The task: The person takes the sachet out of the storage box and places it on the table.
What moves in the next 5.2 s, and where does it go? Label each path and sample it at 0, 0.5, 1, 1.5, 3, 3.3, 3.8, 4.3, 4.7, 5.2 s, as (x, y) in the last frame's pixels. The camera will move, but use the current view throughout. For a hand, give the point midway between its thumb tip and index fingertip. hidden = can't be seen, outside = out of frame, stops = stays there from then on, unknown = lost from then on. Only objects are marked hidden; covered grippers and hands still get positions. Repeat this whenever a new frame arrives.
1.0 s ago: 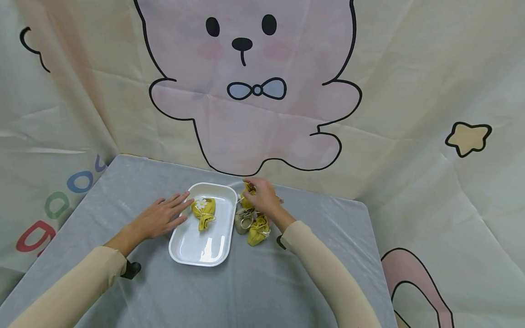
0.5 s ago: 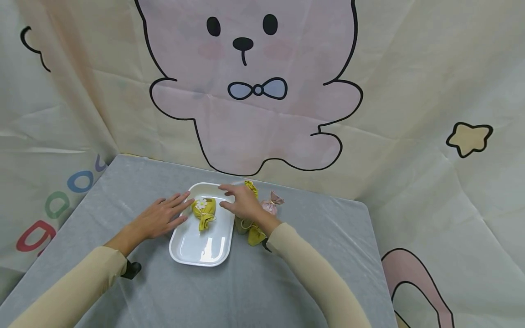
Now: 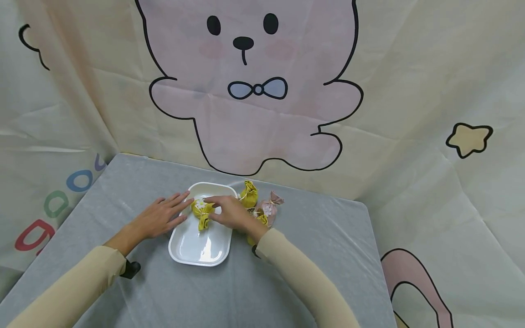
yellow cloth sachet: (203, 212) (202, 212) (202, 211) (201, 211) (207, 215) (213, 209) (236, 201) (259, 206) (274, 209) (282, 216)
right hand: (209, 210) (207, 219) (206, 222) (203, 218) (212, 205) (220, 199) (243, 192) (271, 196) (286, 199) (294, 207)

